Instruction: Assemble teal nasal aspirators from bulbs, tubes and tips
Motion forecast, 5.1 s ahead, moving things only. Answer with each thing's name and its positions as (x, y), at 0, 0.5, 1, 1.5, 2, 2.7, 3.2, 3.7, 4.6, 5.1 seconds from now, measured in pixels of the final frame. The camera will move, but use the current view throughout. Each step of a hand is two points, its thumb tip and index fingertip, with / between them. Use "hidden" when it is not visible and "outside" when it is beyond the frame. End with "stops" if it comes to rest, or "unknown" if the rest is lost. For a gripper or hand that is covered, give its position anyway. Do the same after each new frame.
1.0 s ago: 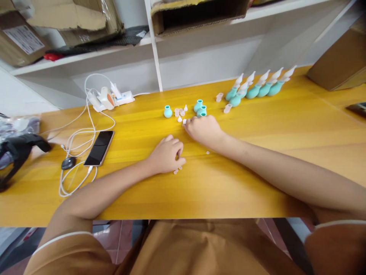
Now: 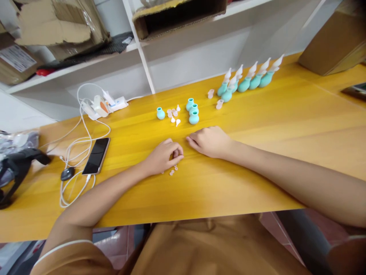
white cone tip: hidden hidden (188, 140) (183, 147) (182, 148) (182, 149) (182, 149) (179, 148) (183, 151) (183, 152)
left hand: (182, 156)/(180, 157) (175, 161)/(179, 159) (174, 150)/(174, 148) (178, 150)/(177, 149) (181, 150)/(177, 148) (180, 153)/(177, 150) (179, 151)/(176, 149) (180, 152)/(177, 148) (182, 154)/(183, 150) (182, 154)/(182, 150)
right hand: (188, 139)/(195, 143) (187, 138)/(195, 144) (186, 131)/(198, 145) (183, 142)/(186, 153) (182, 143)/(185, 154) (181, 145)/(187, 155) (181, 144)/(186, 155) (181, 144)/(185, 153) (198, 126)/(193, 130) (232, 86)/(222, 87)

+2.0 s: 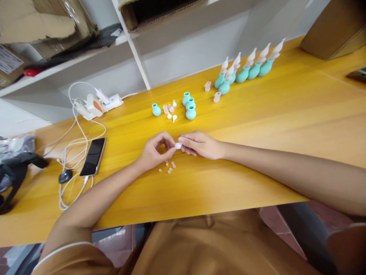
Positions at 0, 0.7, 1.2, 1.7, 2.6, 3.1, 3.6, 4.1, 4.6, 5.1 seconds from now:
left hand: (177, 148)/(173, 146) (176, 150)/(173, 147) (175, 149)/(172, 146) (176, 150)/(174, 145) (179, 151)/(180, 147) stops
right hand: (177, 140)/(182, 151) (176, 142)/(184, 152) (176, 141)/(183, 152) (176, 141)/(181, 150) (194, 121)/(189, 126) (229, 77)/(218, 79) unknown

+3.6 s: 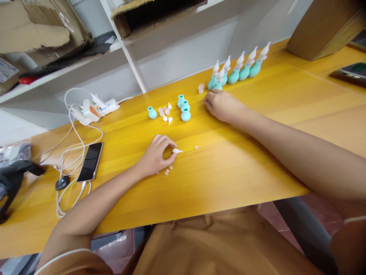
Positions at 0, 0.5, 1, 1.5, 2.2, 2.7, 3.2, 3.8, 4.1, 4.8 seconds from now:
clear plastic tube: hidden hidden hidden hidden (180, 135) (175, 138) (174, 142) stops
small clear ring: (196, 147) (196, 149) hidden hidden (172, 142) (171, 145) (172, 148) (173, 147) (173, 147) hidden
left hand: (176, 153)/(176, 149) (176, 152)/(176, 149) (178, 155)/(175, 150) (176, 154)/(172, 152) (171, 146)/(172, 145) (173, 146)/(170, 144) (176, 151)/(169, 149) (174, 149)/(170, 148) (173, 149)/(170, 148) (176, 154)/(169, 143)

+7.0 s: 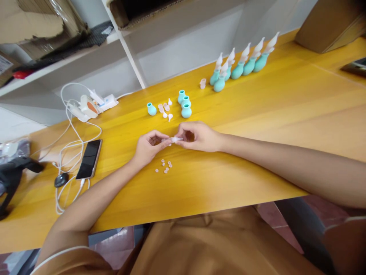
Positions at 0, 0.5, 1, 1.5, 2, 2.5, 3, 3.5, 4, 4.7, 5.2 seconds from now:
white cone tip: (176, 140) (175, 142) (174, 142) (175, 140) (174, 141) (177, 122) (184, 108) (178, 119) (176, 131) (177, 134) (179, 136)
clear plastic tube: (170, 141) (170, 143) (169, 143) (169, 141) (169, 141) (170, 122) (177, 106) (170, 117) (169, 132) (171, 134) (173, 138)
teal bulb: (186, 112) (186, 112) (186, 112) (186, 112) (186, 112) (187, 112) (182, 116) (160, 134) (155, 134) (157, 137) (160, 140)
left hand: (172, 141)/(167, 139) (173, 144)/(168, 141) (172, 143)/(166, 140) (172, 144)/(167, 141) (173, 144)/(165, 141) (150, 133)/(150, 125) (158, 132)/(156, 128) (163, 140)/(161, 130) (154, 139)/(158, 130) (165, 134)/(165, 131) (168, 140)/(168, 136)
right hand: (176, 144)/(179, 141) (175, 146)/(180, 144) (174, 145)/(177, 144) (174, 144)/(176, 142) (175, 142)/(185, 146) (179, 125)/(181, 128) (185, 110)/(188, 120) (180, 121)/(183, 134) (177, 129)/(189, 140) (175, 134)/(189, 141) (178, 135)/(192, 142)

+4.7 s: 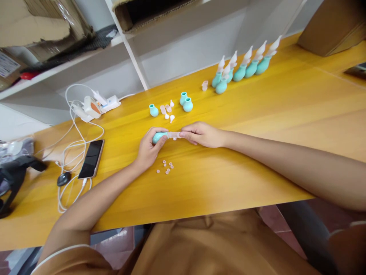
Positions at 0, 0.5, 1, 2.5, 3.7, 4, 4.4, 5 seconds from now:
clear plastic tube: (173, 135) (175, 139) (174, 138) (174, 143) (249, 58) (242, 67) (234, 68) (234, 70)
teal bulb: (160, 137) (162, 141) (160, 139) (162, 142) (241, 75) (237, 79) (232, 80) (231, 83)
left hand: (167, 135)/(167, 132) (170, 141)/(170, 137) (168, 139)/(166, 135) (172, 143)/(168, 139) (161, 134)/(169, 137) (161, 135)/(169, 138) (162, 135)/(170, 138) (166, 138)/(171, 143)
right hand: (177, 135)/(191, 143) (180, 137)/(194, 143) (178, 136)/(192, 144) (178, 143)/(191, 149) (240, 44)/(255, 41) (237, 57)/(250, 53) (232, 59)/(242, 58) (218, 37)/(209, 42)

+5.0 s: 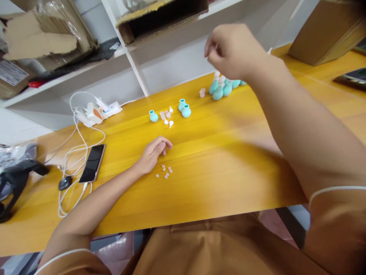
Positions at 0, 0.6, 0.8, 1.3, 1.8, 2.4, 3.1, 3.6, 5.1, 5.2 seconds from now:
white cone tip: (171, 124) (171, 124) (171, 124) (170, 127) (184, 145) (182, 146) (176, 152) (172, 155) stops
small clear ring: hidden hidden hidden hidden hidden (173, 172) (173, 157) stops
left hand: (166, 143)/(170, 148) (167, 174)/(175, 172) (168, 174)/(176, 172) (168, 176)/(172, 174) (169, 173)/(172, 174) (172, 173)/(173, 172) (172, 161)/(172, 156) (176, 160)/(171, 153) stops
right hand: (212, 51)/(205, 55) (176, 123)/(174, 124) (176, 123)/(170, 121) (172, 127)/(167, 120) (190, 148)/(188, 145) (183, 151)/(183, 146) (177, 143)/(190, 154) (174, 148)/(185, 160) stops

